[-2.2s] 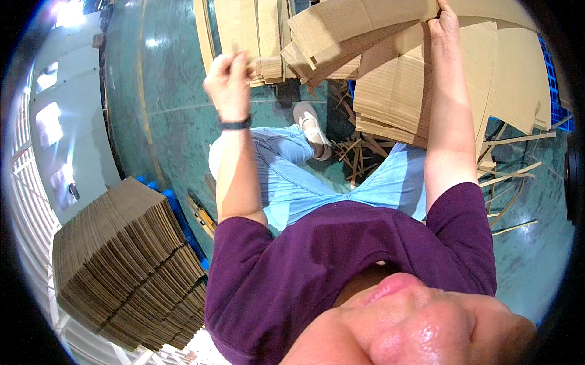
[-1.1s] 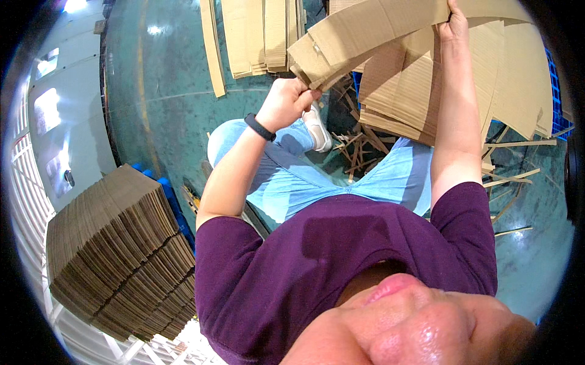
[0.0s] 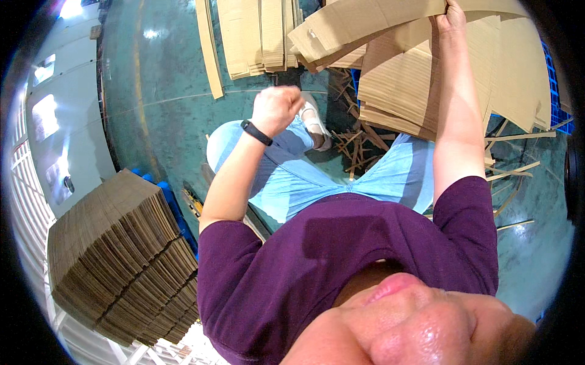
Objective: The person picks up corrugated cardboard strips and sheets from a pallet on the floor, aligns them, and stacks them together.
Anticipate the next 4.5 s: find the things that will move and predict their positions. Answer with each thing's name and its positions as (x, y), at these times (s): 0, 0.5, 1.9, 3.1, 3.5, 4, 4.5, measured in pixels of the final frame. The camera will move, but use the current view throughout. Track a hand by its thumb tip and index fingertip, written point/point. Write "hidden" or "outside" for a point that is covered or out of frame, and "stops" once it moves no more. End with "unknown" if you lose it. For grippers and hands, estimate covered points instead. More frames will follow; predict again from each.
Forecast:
bundle of narrow cardboard strips: (393, 11) (406, 31) (404, 14) (417, 7) (406, 37) (350, 33) (215, 41)
left hand: (299, 96)/(291, 97) (325, 89)/(313, 70) (325, 59)/(325, 50) (367, 44)/(347, 12) (346, 92)/(350, 72) (261, 137)/(250, 109) (222, 129)/(210, 110)
right hand: outside (444, 14)/(441, 7) (445, 5)/outside (452, 8)/outside (438, 32)/(446, 31) outside (202, 7)/(206, 6)

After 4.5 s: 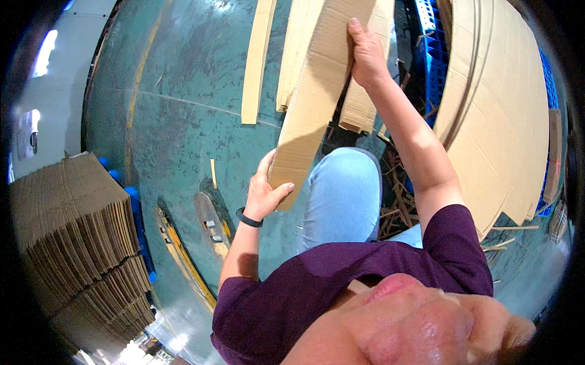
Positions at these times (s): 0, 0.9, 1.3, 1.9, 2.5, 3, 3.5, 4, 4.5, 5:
bundle of narrow cardboard strips: (324, 68) (264, 40) (266, 24) (266, 24) (266, 24) (266, 24) (266, 24) hidden hidden hidden
bundle of narrow cardboard strips: hidden hidden hidden (470, 95) (493, 119) (474, 127) (363, 70) (239, 48) (253, 43) (279, 29)
stack of wide cardboard sheets: (489, 87) (489, 87) (489, 87) (483, 129) (488, 144) (478, 151) (502, 102) stops
left hand: (292, 185)/(277, 152) (254, 106)/(253, 101) (309, 71)/(304, 52) (434, 113)/(430, 110) (461, 142)/(468, 122) (440, 137)/(438, 110) (295, 157)/(285, 123) (245, 120)/(237, 107) (248, 107)/(246, 102) (391, 81)/(391, 62)
right hand: (352, 22)/(345, 21) (347, 96)/(348, 83) (500, 170)/(512, 171) (494, 169)/(490, 166) (468, 160)/(477, 156) (501, 145)/(516, 145) (410, 19)/(403, 12) (242, 31)/(259, 14) (365, 92)/(369, 77) (496, 168)/(505, 174)

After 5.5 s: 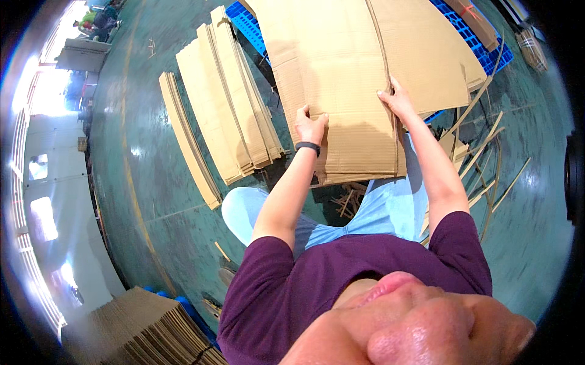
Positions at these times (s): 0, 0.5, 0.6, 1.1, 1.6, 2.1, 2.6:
stack of wide cardboard sheets: (346, 82) (341, 92) (342, 93) (324, 90) (313, 106) (313, 124) (322, 122)
bundle of narrow cardboard strips: hidden hidden hidden (420, 89) (438, 92) stops
left hand: (325, 115)/(308, 106) (319, 107)/(316, 106) (323, 107)/(319, 102) (314, 90)/(312, 83) (299, 110)/(299, 108) (301, 93)/(292, 83) (311, 118)/(309, 110)
right hand: (379, 92)/(386, 75) (372, 102)/(369, 93) (371, 104)/(369, 97) (410, 92)/(402, 87) (417, 85)/(435, 73) (330, 113)/(322, 112) (331, 118)/(333, 115)

